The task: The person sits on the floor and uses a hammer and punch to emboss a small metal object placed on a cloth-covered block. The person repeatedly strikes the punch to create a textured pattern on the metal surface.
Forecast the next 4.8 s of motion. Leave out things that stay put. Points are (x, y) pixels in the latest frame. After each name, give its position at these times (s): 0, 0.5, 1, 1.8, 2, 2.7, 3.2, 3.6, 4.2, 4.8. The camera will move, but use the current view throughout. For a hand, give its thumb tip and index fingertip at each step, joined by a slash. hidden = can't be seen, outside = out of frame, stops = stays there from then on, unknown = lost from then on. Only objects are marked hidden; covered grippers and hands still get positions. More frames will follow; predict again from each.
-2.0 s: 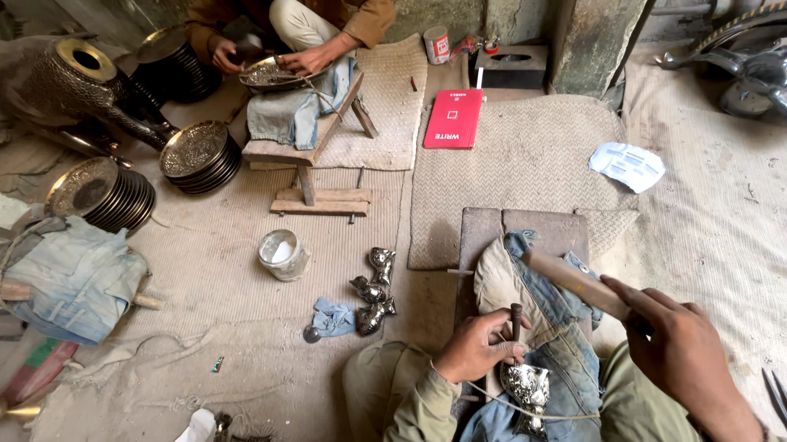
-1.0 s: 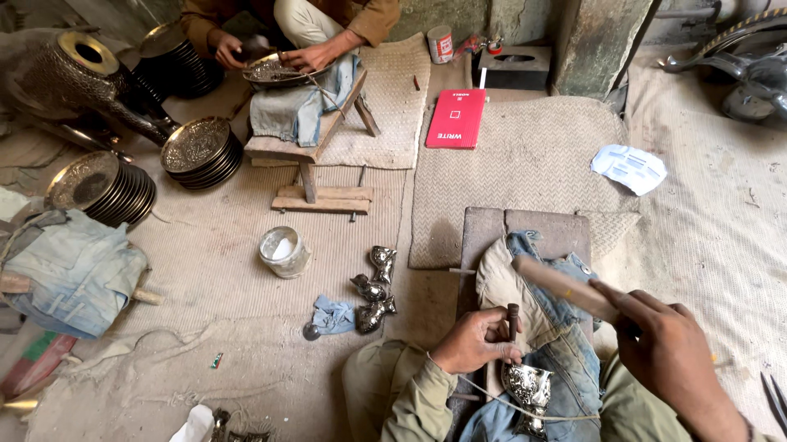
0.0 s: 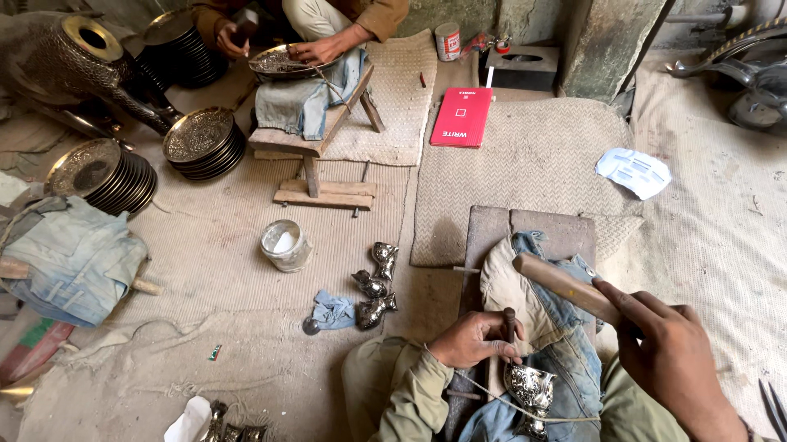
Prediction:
wooden mallet stick with yellow handle: (590, 298) (593, 318) (559, 368) (552, 361) (630, 377) (611, 289) (601, 299) (601, 290) (590, 293) (589, 284)
metal punch: (510, 331) (507, 330) (500, 351) (496, 340) (512, 323) (527, 316) (525, 316) (523, 313) (524, 315) (520, 309)
left hand: (514, 350)/(521, 338) (512, 351)/(515, 340) (504, 371)/(510, 355) (502, 357)/(507, 342) (525, 343)/(521, 323) (536, 336)/(529, 310) (536, 334)/(530, 312) (535, 334)/(531, 311) stops
right hand: (617, 326)/(600, 282) (623, 326)/(584, 295) (556, 410)/(564, 370) (541, 393)/(561, 363) (583, 394)/(596, 374) (639, 333)/(624, 279) (634, 313)/(598, 272) (633, 307)/(599, 269) (622, 301)/(595, 269) (632, 291)/(591, 263)

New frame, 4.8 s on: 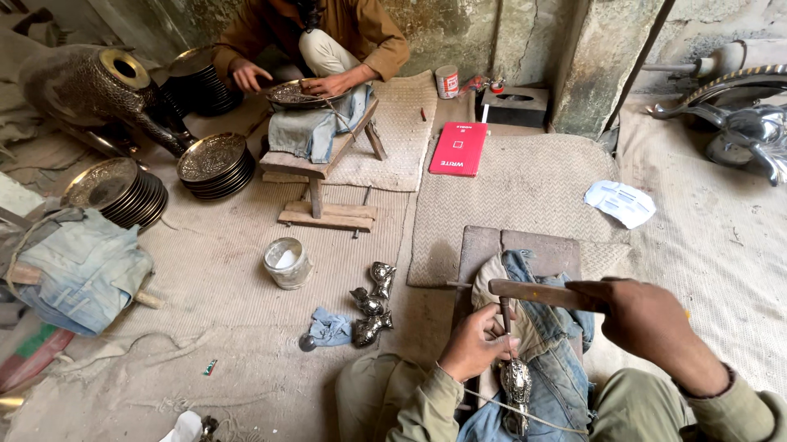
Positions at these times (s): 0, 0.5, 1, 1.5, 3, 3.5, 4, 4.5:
wooden mallet stick with yellow handle: (568, 297) (556, 276) (557, 285) (542, 351) (621, 328) (632, 306) (619, 327) (624, 323)
metal punch: (507, 320) (505, 320) (502, 321) (505, 355) (542, 332) stops
left hand: (518, 339)/(517, 318) (514, 338)/(515, 319) (512, 338)/(511, 321) (522, 368)/(523, 343) (547, 352)/(549, 328) (546, 353)/(549, 330) (545, 354)/(549, 333) (542, 351)/(550, 325)
right hand: (607, 303)/(570, 277) (599, 298)/(561, 275) (598, 305)/(556, 269) (532, 393)/(545, 369) (654, 348)/(623, 308) (660, 335)/(644, 295) (646, 342)/(618, 309) (661, 340)/(637, 311)

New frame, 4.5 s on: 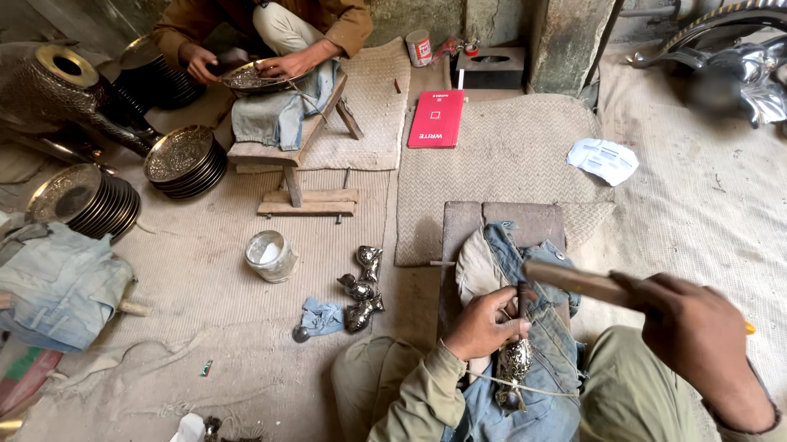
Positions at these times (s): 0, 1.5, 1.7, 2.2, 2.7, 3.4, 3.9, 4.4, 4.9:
wooden mallet stick with yellow handle: (605, 289) (596, 339) (599, 334) (557, 396) (539, 415) (533, 324) (533, 328) (545, 324) (565, 354)
metal punch: (521, 307) (484, 374) (485, 374) (457, 374) (440, 359) (461, 354) (478, 350) (488, 350) (487, 349)
shiny metal cat figurine: (514, 366) (529, 353) (531, 358) (517, 357) (507, 365) (514, 347) (509, 358) (514, 366) (513, 365)
thin holding cord: (514, 386) (520, 383) (525, 391) (514, 384) (511, 385) (507, 386) (532, 400) stops
left hand: (527, 326)/(532, 298) (494, 396)/(490, 365) (497, 396)/(492, 368) (479, 366)/(475, 361) (465, 354)/(466, 348) (505, 401)/(517, 388) (493, 346)/(493, 325) (503, 349)/(502, 339) (509, 364)/(503, 348)
right hand: (642, 302)/(617, 276) (559, 373)/(563, 350) (565, 372)/(570, 346) (543, 390)/(546, 374) (535, 390)/(539, 378) (536, 344)/(537, 321) (519, 355)/(531, 342) (529, 359)/(539, 346) (543, 372)/(554, 356)

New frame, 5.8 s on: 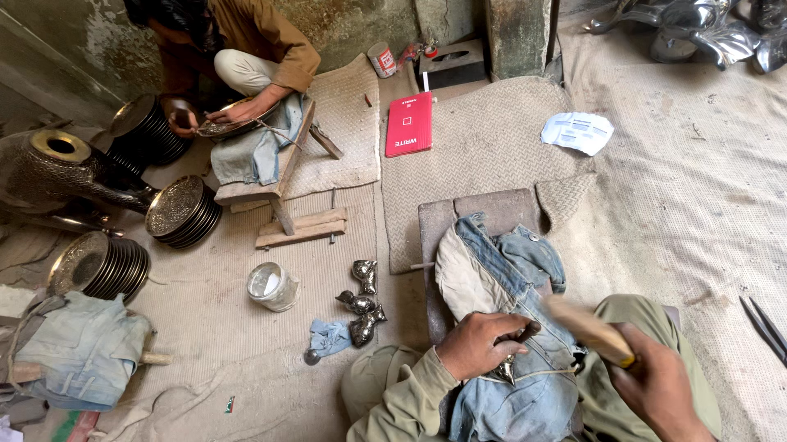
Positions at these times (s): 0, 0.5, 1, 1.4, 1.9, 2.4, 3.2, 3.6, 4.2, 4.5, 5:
wooden mallet stick with yellow handle: (593, 333) (585, 330) (611, 335) (620, 328) (588, 332) (591, 324) (586, 329) (592, 333) (518, 329) (530, 303) (524, 301)
metal punch: (524, 334) (520, 332) (521, 337) (519, 333) (511, 333) (509, 330) (507, 333) (507, 335) (460, 312) (471, 313) (469, 315)
shiny metal cat figurine: (507, 365) (507, 365) (507, 365) (507, 365) (507, 365) (507, 365) (507, 365) (507, 365) (497, 346) (499, 342) (495, 338)
left hand: (528, 351)/(529, 325) (525, 351)/(530, 323) (523, 352)/(532, 327) (521, 350)/(528, 323) (518, 349)/(522, 326) (513, 345)/(521, 323) (506, 344)/(515, 328) (502, 345)/(508, 330) (465, 326)/(464, 309) (476, 331)/(479, 311) (476, 332)/(480, 316)
right hand: (599, 351)/(609, 338) (607, 352)/(612, 331) (604, 354)/(611, 332) (616, 359)/(620, 322) (615, 355)/(613, 317) (622, 346)/(621, 320) (615, 347)/(610, 318) (618, 350)/(616, 321) (518, 362)/(524, 341) (515, 342)/(524, 323) (512, 339)/(524, 314)

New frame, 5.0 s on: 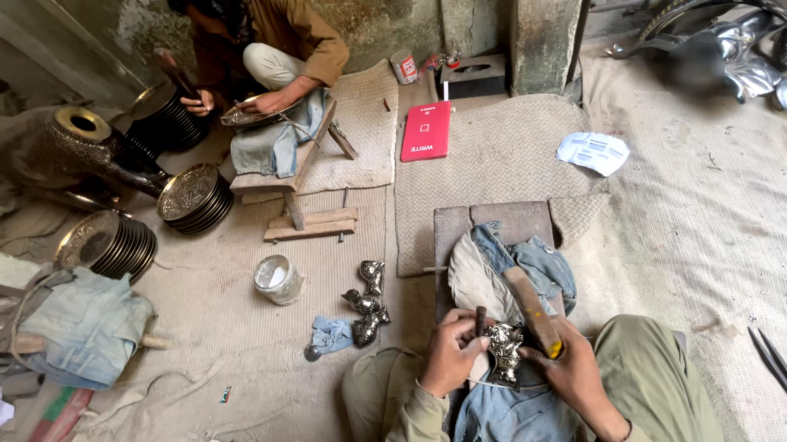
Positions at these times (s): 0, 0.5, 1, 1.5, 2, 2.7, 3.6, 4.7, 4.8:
wooden mallet stick with yellow handle: (535, 314) (526, 320) (558, 343) (568, 348) (569, 342) (573, 351) (569, 346) (513, 348) (480, 344)
metal punch: (480, 324) (477, 332) (491, 353) (486, 353) (485, 352) (481, 355) (473, 349) hidden hidden
left hand: (485, 342)/(490, 325) (490, 339)/(488, 324) (504, 352)/(498, 338) (507, 358)/(494, 347) (504, 361)/(499, 346) (502, 363)/(495, 352) (487, 350)/(484, 339) (493, 330)/(497, 309) (496, 330)/(499, 309)
right hand: (521, 351)/(534, 327) (522, 349)/(537, 331) (556, 371)/(558, 359) (588, 357)/(574, 330) (588, 359)/(583, 331) (596, 361)/(582, 330) (590, 361)/(587, 337) (542, 409)/(544, 375) (540, 407)/(542, 374)

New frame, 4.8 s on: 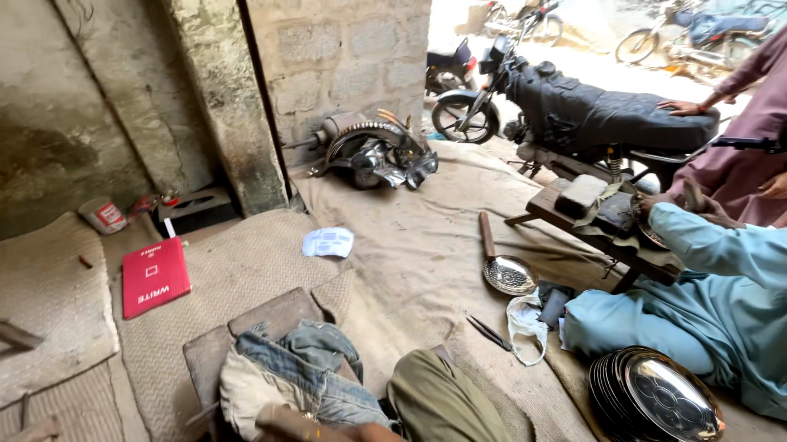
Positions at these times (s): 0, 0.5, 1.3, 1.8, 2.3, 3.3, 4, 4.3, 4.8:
wooden mallet stick with yellow handle: (301, 427) (449, 397) (390, 385) (383, 384) (383, 389) (403, 392) stops
metal punch: hidden (299, 435) (320, 422) (316, 428) (316, 430) (303, 421) (324, 429) stops
left hand: (322, 415)/(319, 391) (322, 425)/(314, 417) (339, 426)/(326, 408) (337, 426)/(327, 408) (339, 427)/(329, 407) (318, 426)/(314, 396) (344, 431)/(337, 408) stops
right hand: outside/(368, 422) (397, 434)/(401, 416) (421, 404)/(389, 356) (415, 389)/(377, 365) (420, 390)/(381, 369) (435, 410)/(409, 371) (429, 419)/(414, 377) (436, 406)/(406, 371) (435, 404)/(402, 371)

